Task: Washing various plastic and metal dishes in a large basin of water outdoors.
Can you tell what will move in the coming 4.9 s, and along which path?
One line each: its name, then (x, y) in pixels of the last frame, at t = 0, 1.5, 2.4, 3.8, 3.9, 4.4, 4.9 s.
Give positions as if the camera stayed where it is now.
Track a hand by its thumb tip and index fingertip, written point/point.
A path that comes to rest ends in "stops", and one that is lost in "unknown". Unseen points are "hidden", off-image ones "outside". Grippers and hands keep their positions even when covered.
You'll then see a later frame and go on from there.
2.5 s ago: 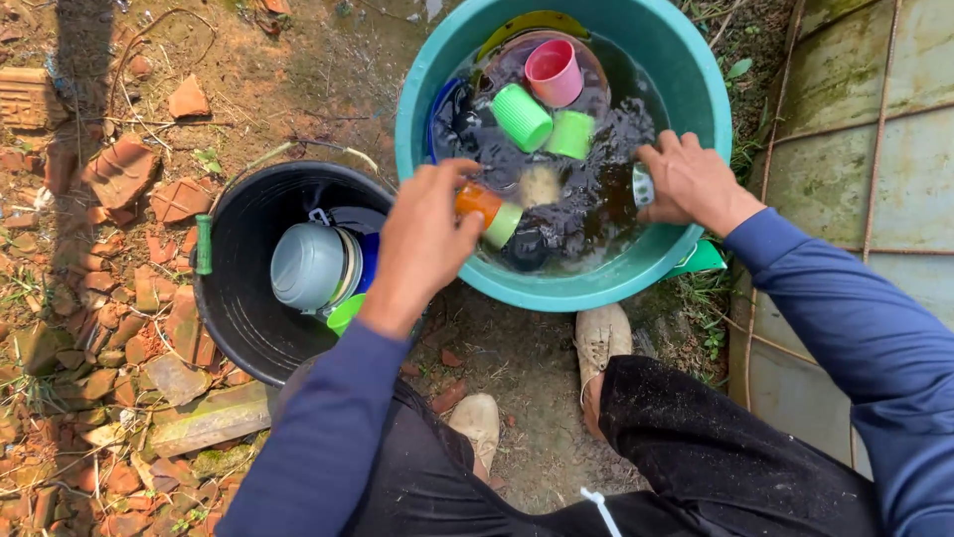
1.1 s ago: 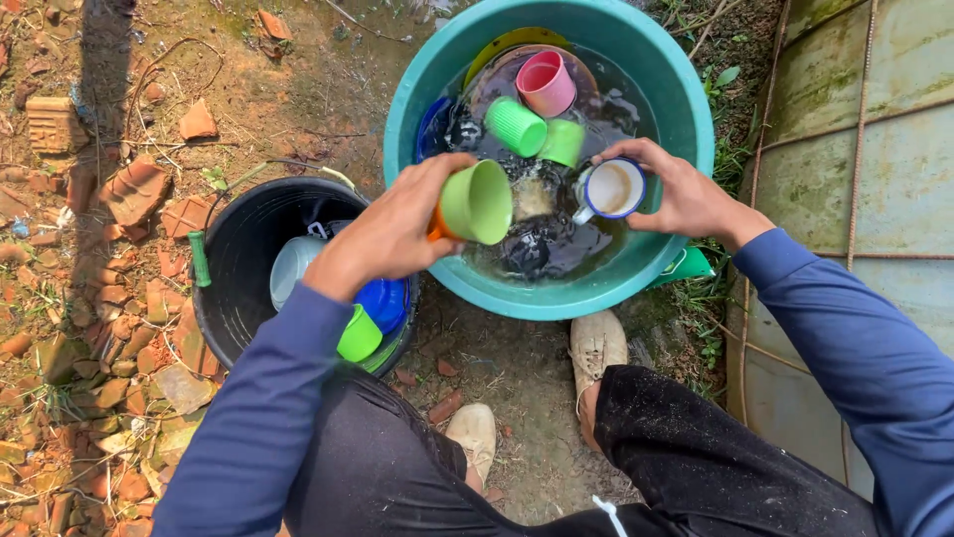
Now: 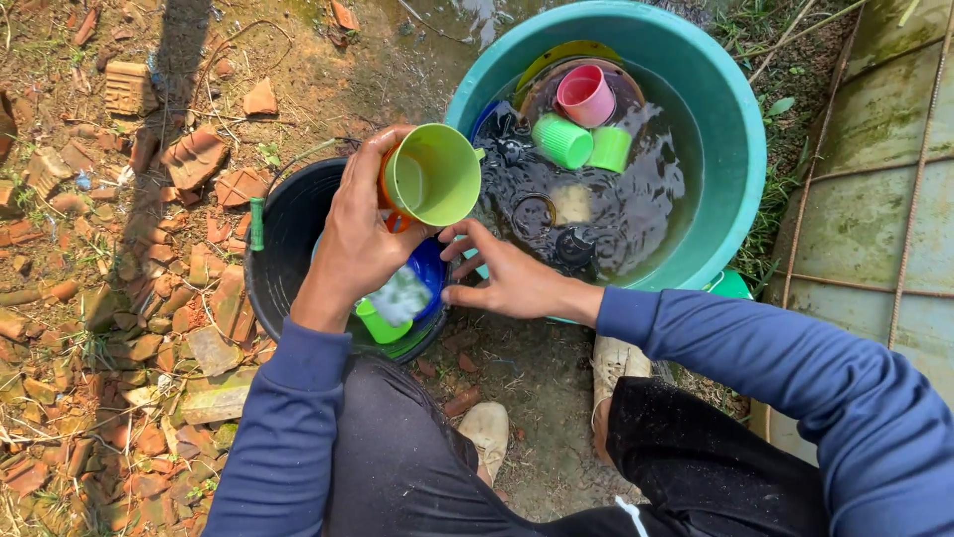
orange plastic mug: (391, 194) (329, 282) (378, 249) stops
pale olive-green mug: (432, 175) (424, 281) hidden (450, 270) stops
lime-green plastic mug: (608, 149) (608, 149) (617, 176) (642, 151) (577, 211) (400, 241) (400, 241)
black cup: hidden hidden hidden (505, 153) (447, 196) (348, 286) (348, 286)
ribbed bright green mug: (562, 140) (562, 140) (562, 140) (562, 140) (562, 140) (591, 163) (603, 172)
left hand: (438, 217)/(407, 132) (334, 311)/(327, 257) (524, 192)/(541, 147) (503, 129)/(496, 136) (477, 180)/(444, 168) (337, 237)/(289, 202) (490, 214)/(473, 173)
right hand: (452, 294)/(455, 234) (425, 322)/(402, 243) (622, 195)/(635, 142) (662, 155)/(660, 129) (596, 205)/(593, 181) (583, 190)/(595, 158) (609, 203)/(601, 148)

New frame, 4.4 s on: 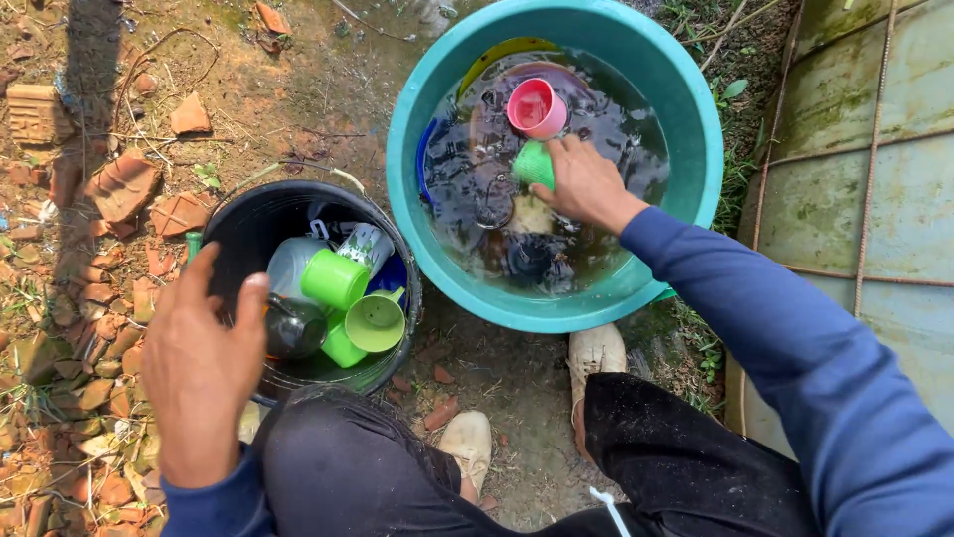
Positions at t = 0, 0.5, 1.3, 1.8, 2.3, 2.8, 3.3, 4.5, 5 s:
ribbed bright green mug: (534, 166) (547, 174) (601, 199) (552, 232) (526, 194) (538, 208) (542, 223) (530, 201) (529, 215)
left hand: (268, 285)/(210, 253) (426, 241)/(404, 200) (477, 255)/(467, 222) (549, 283)/(534, 162) (536, 225)/(514, 132) (525, 254)/(538, 153) (527, 265)/(523, 185) (506, 201)/(531, 169) (506, 171)/(512, 220)
right hand: (530, 192)/(539, 157) (558, 202)/(543, 148) (619, 194)/(595, 170) (561, 270)/(564, 190) (542, 282)/(521, 229) (563, 215)/(558, 163) (553, 220)/(560, 204) (555, 187)/(580, 195) (540, 192)/(565, 188)

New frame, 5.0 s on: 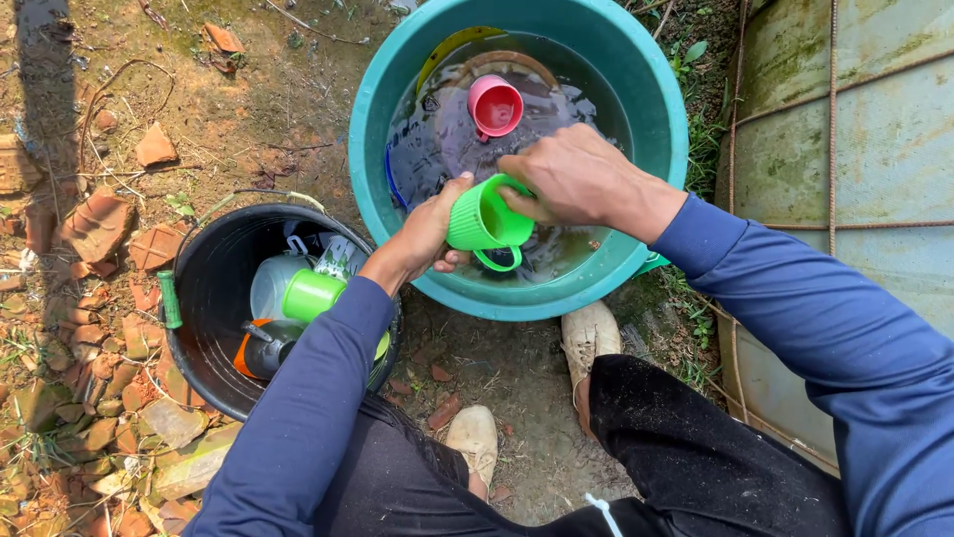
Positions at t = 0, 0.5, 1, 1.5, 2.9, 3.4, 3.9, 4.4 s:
ribbed bright green mug: (490, 215) (493, 189) (704, 81) (625, 153) (314, 349) stops
amber glass mug: hidden hidden hidden hidden (505, 169) (580, 202) (538, 209) (541, 213)
left hand: (464, 172)/(478, 220) (460, 168)/(486, 211) (491, 188)/(475, 160) (484, 207)/(439, 158) (511, 201)/(502, 134) (491, 219)/(494, 175) (531, 257)/(530, 151) (532, 246)/(523, 181)
right hand: (498, 191)/(525, 183) (529, 245)/(497, 165) (742, 73)/(664, 82) (626, 157)/(627, 111) (516, 191)/(499, 174) (603, 196)/(579, 173) (551, 241)/(532, 170) (536, 195)/(542, 169)

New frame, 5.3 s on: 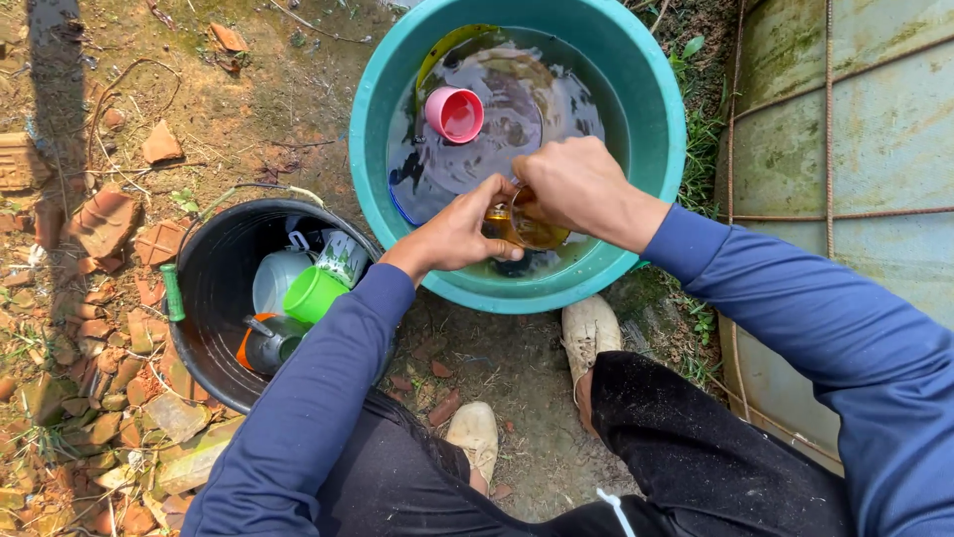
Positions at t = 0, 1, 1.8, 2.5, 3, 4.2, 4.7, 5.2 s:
amber glass mug: (534, 222) (514, 171) (523, 163) (519, 164) (507, 170) (585, 183) (280, 304) (268, 336)
left hand: (517, 261)/(517, 201) (501, 205)/(484, 153) (506, 209)/(483, 154) (500, 207)/(477, 157) (500, 207)/(476, 153) (355, 154)/(336, 116) (268, 341)/(245, 307) (307, 289)/(282, 245)
right hand: (529, 207)/(529, 186) (516, 246)/(494, 171) (530, 229)/(494, 168) (529, 225)/(506, 182) (544, 231)/(508, 188) (584, 157)/(597, 110) (350, 304)/(356, 236) (512, 279)/(522, 227)

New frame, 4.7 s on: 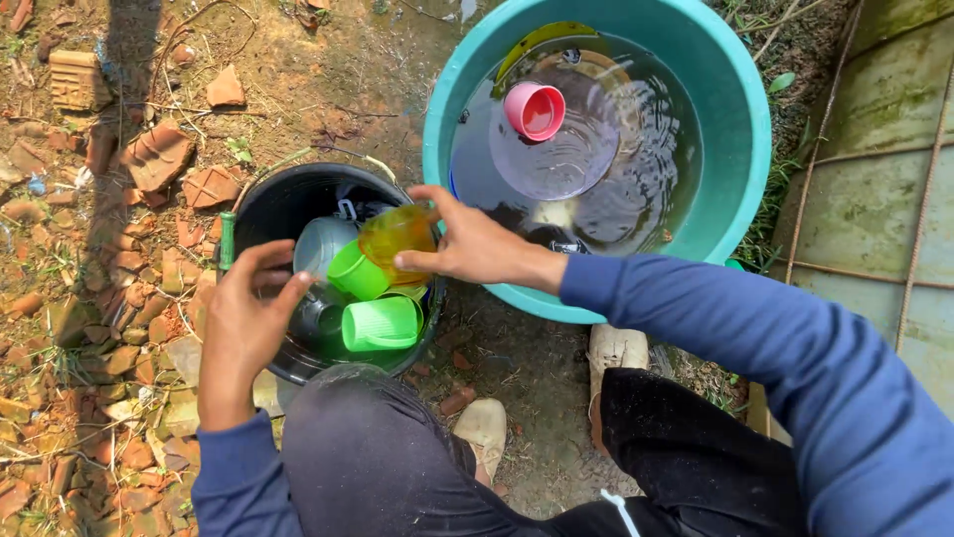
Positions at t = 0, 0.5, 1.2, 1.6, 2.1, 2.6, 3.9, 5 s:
amber glass mug: (398, 242) (382, 271) stops
black cup: (555, 242) (553, 248) (621, 174) (671, 140) (654, 151) (517, 219) hidden (305, 240)
pink plastic mug: (534, 110) (534, 110) (534, 110) (534, 110) (534, 110) (534, 110) (629, 231) (562, 197)
left hand: (317, 288)/(298, 250) (384, 239)/(367, 190) (497, 226)/(491, 183) (494, 217)/(484, 176) (489, 213)/(480, 170) (333, 150)/(293, 106) (356, 177)/(306, 121) (430, 212)/(403, 150)
right hand: (407, 265)/(418, 199) (552, 271)/(571, 221) (650, 158)/(608, 164) (665, 146)/(684, 108) (651, 148)/(660, 140) (513, 216)/(532, 186) (615, 221)/(613, 196) (566, 218)/(559, 147)

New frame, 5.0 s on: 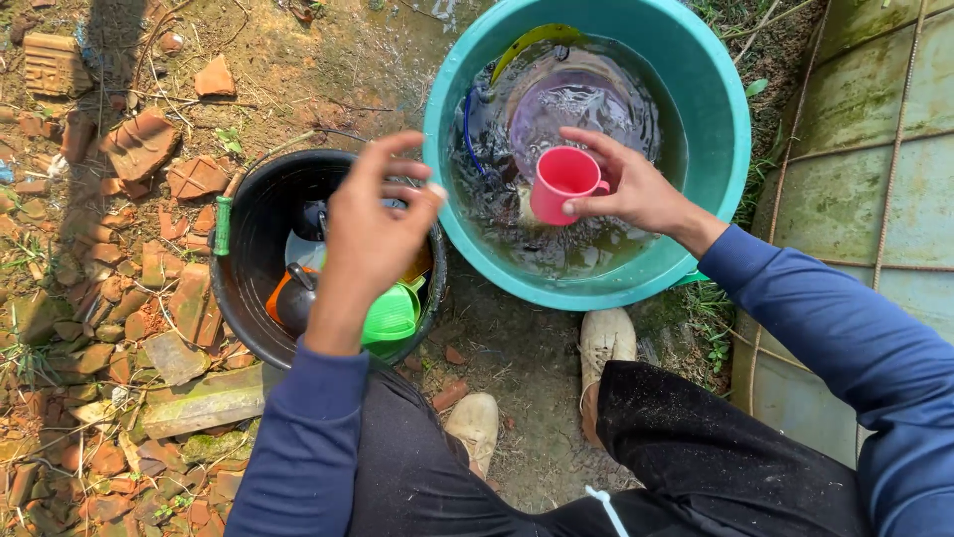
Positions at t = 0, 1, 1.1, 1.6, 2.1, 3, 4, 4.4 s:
pink plastic mug: (565, 185) (315, 251) (314, 229) (344, 195) stops
white enamel mug with blue rim: (528, 207) (522, 206) (522, 209) (558, 209) (608, 222) (555, 215) (552, 202) (543, 200)
left hand: (442, 191)/(418, 129) (336, 253)/(242, 202) (330, 243)/(237, 186) (456, 173)/(425, 112) (495, 178)/(470, 128) (551, 271)/(533, 155) (558, 237)/(562, 146) (541, 238)/(549, 152)
right hand: (569, 205)/(561, 138) (515, 230)/(534, 177) (519, 226)/(526, 171) (582, 234)/(559, 183) (593, 239)/(621, 203) (560, 261)/(558, 185) (564, 185)/(575, 171) (597, 204)/(567, 179)

